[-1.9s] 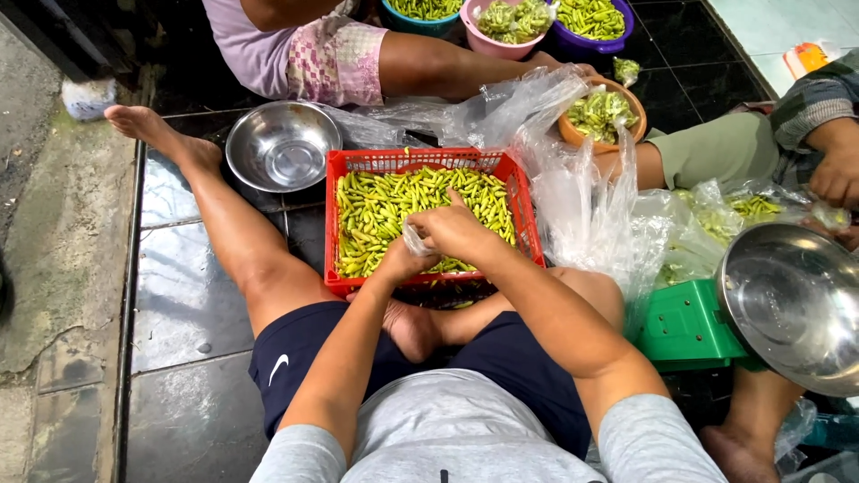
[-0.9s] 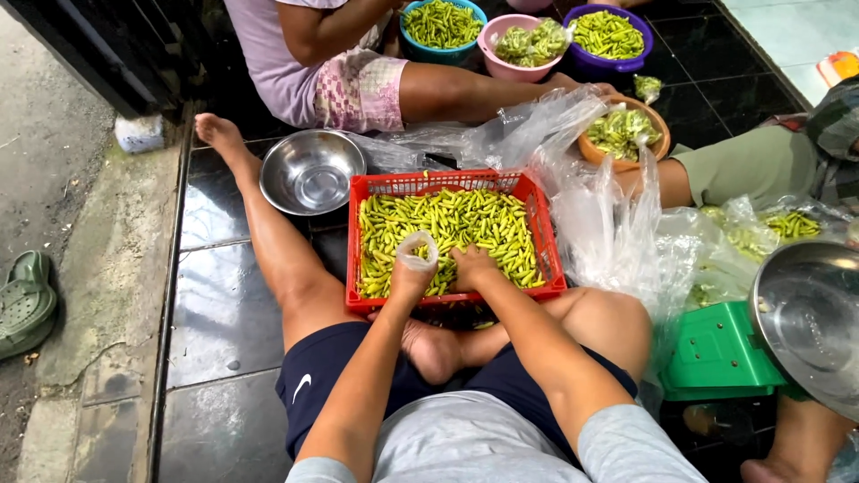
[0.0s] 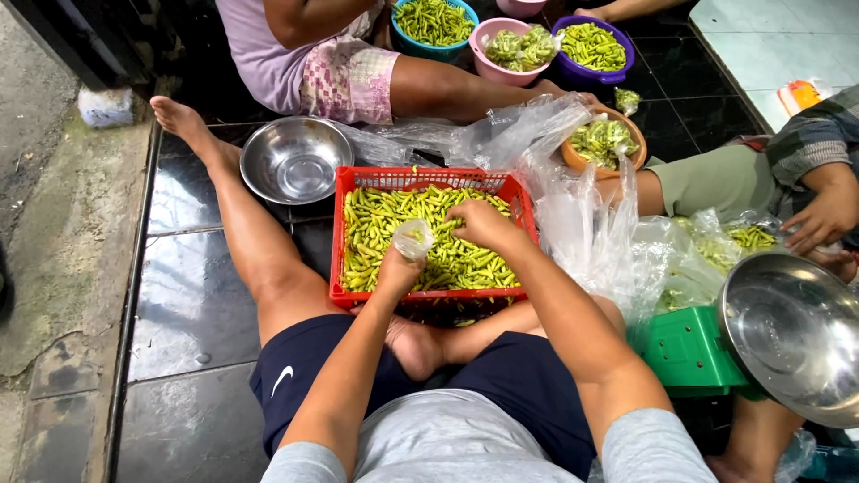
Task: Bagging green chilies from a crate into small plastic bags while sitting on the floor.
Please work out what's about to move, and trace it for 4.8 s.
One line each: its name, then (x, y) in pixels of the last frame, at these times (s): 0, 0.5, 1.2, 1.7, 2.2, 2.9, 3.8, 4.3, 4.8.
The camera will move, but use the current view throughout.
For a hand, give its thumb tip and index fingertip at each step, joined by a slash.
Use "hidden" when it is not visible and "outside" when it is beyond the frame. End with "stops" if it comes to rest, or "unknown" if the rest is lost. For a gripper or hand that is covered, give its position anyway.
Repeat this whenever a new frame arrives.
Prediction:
handful of green chilies: (451, 225) (423, 224) (413, 233) hidden hidden hidden hidden hidden hidden
handful of green chilies: hidden hidden hidden hidden (432, 267) (418, 235) (416, 239) hidden hidden
right hand: (454, 239)/(446, 226) (430, 217)/(420, 220) (418, 229)/(397, 224) (439, 289)/(454, 251) (433, 275)/(430, 259) (424, 244)/(406, 229) (424, 235)/(419, 226) (426, 230)/(423, 218) (418, 241)/(419, 219)

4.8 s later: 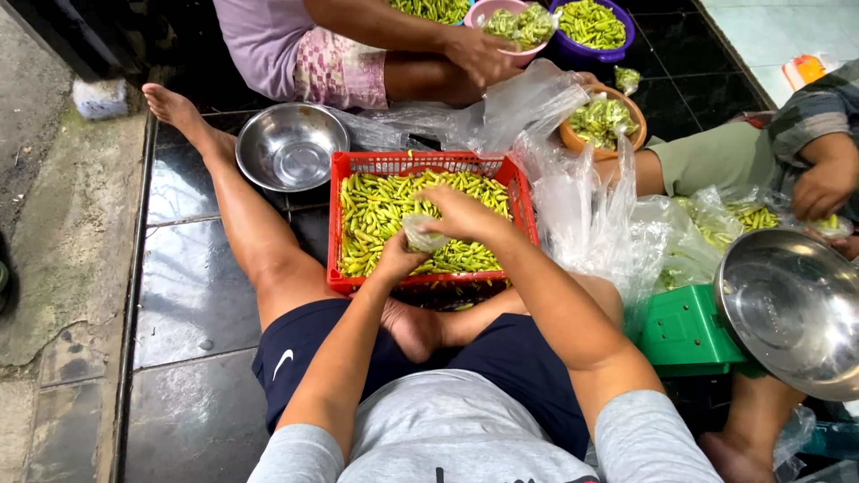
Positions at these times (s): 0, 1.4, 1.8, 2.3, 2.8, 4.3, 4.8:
left hand: (433, 255)/(425, 228) (410, 238)/(407, 237) (411, 239)/(406, 239) (410, 234)/(404, 233) (409, 232)/(403, 233) (406, 231)/(403, 230) (408, 228)/(400, 221)
right hand: (416, 222)/(416, 201) (451, 218)/(446, 208) (458, 269)/(459, 239) (468, 249)/(461, 251) (429, 228)/(423, 221) (427, 235)/(423, 226) (436, 249)/(432, 228)

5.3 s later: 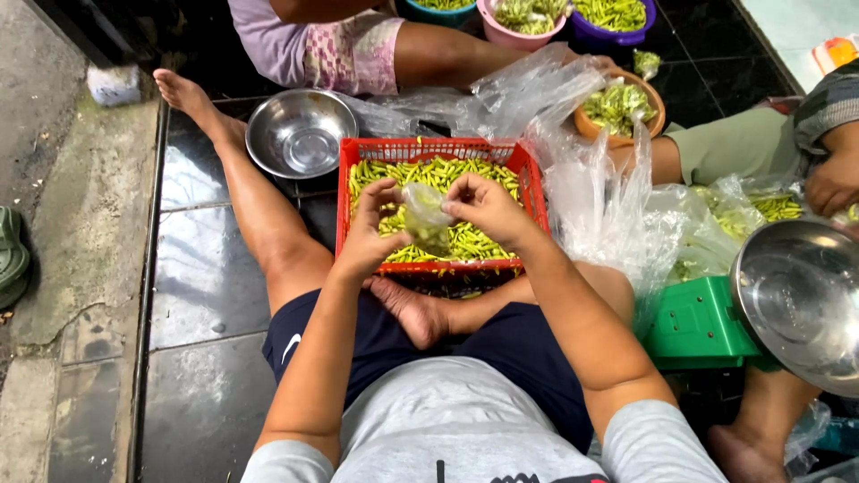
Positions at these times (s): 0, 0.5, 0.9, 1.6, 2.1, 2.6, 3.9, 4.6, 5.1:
small clear plastic bag: (427, 219) (436, 274) (446, 302) (456, 285) (493, 252) (472, 286) (471, 312) (470, 354) (469, 343)
left hand: (419, 231)/(401, 191) (436, 298)/(432, 276) (443, 327)/(442, 306) (454, 323)/(452, 297) (445, 289)/(441, 274) (429, 265)/(462, 278) (468, 343)/(488, 311) (434, 316)/(416, 278) (452, 345)/(463, 310)
right hand: (444, 211)/(444, 199) (455, 263)/(458, 209) (508, 229)/(499, 222) (592, 205)/(591, 196) (477, 243)/(477, 250) (439, 312)/(423, 316) (450, 308)/(462, 317) (456, 340)/(445, 334) (452, 343)/(454, 299)

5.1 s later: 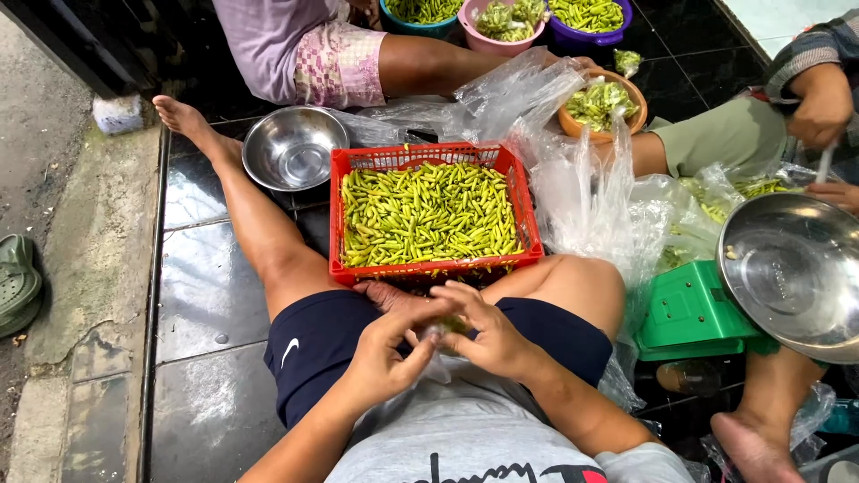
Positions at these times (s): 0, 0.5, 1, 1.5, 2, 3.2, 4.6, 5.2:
small clear plastic bag: (447, 329) (455, 312) (458, 323) (452, 336) (484, 288) (608, 102) hidden hidden
small clear plastic bag: hidden hidden hidden hidden hidden (549, 195) (453, 270) (459, 282)
left hand: (435, 335)/(444, 301) (448, 313)/(442, 301) (442, 315)/(440, 300) (447, 323)/(439, 278) (443, 306)/(425, 257) (465, 300)/(457, 261) (450, 286)/(447, 283) (452, 297)/(444, 284)
right hand: (439, 336)/(438, 293) (445, 308)/(450, 310) (445, 310)/(459, 312) (446, 352)/(430, 298) (486, 287)/(480, 281) (569, 182)/(570, 165) (466, 291)/(463, 271) (469, 278)/(464, 278)

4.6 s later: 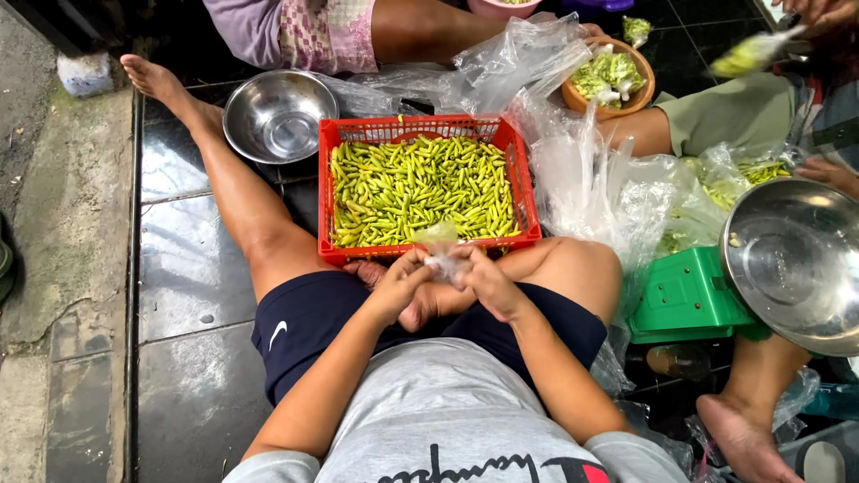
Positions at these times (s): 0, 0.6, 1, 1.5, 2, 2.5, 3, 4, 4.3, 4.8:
small clear plastic bag: (442, 255) (447, 267) (444, 270) (442, 271) (446, 266) (435, 268) (405, 227) (396, 201) stops
handful of green chilies: hidden hidden hidden hidden hidden hidden hidden (428, 212) (433, 190) (393, 194)
left hand: (438, 270)/(436, 268) (441, 281)/(433, 268) (436, 282)/(428, 269) (435, 283)/(431, 264) (439, 277)/(433, 267) (437, 276)/(429, 262) (427, 241)/(409, 205) (415, 213)/(387, 186) stops
right hand: (455, 276)/(452, 256) (458, 264)/(453, 264) (451, 274)/(452, 270) (452, 271)/(453, 272) (459, 276)/(458, 246) (447, 279)/(440, 274) (414, 224)/(407, 222) (438, 218)/(433, 216) (435, 198)/(430, 195) (406, 195)/(391, 193)

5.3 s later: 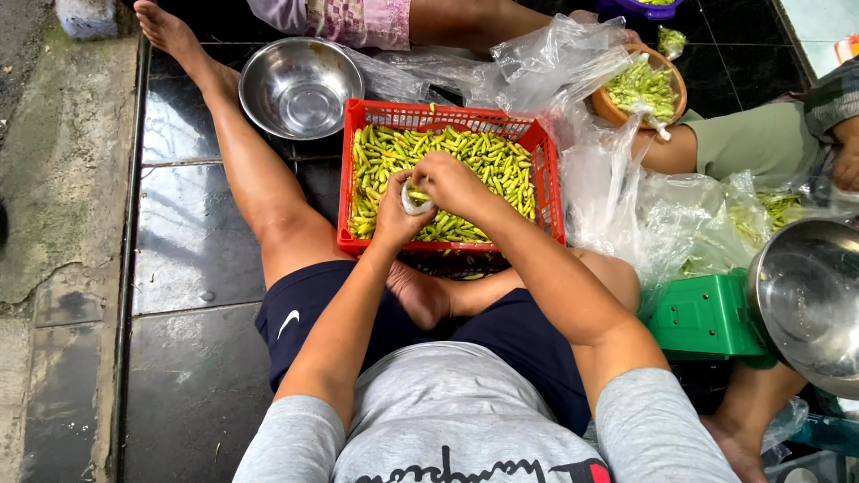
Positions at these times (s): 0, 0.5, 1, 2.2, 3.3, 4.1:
left hand: (440, 209)/(415, 173) (427, 193)/(419, 185) (422, 193)/(417, 190) (425, 190)/(413, 183) (415, 185)/(413, 187) (411, 182)/(412, 184)
right hand: (422, 187)/(420, 182) (433, 187)/(435, 181) (431, 199)/(437, 181) (445, 235)/(456, 193) (437, 196)/(430, 191) (434, 183)/(428, 166)

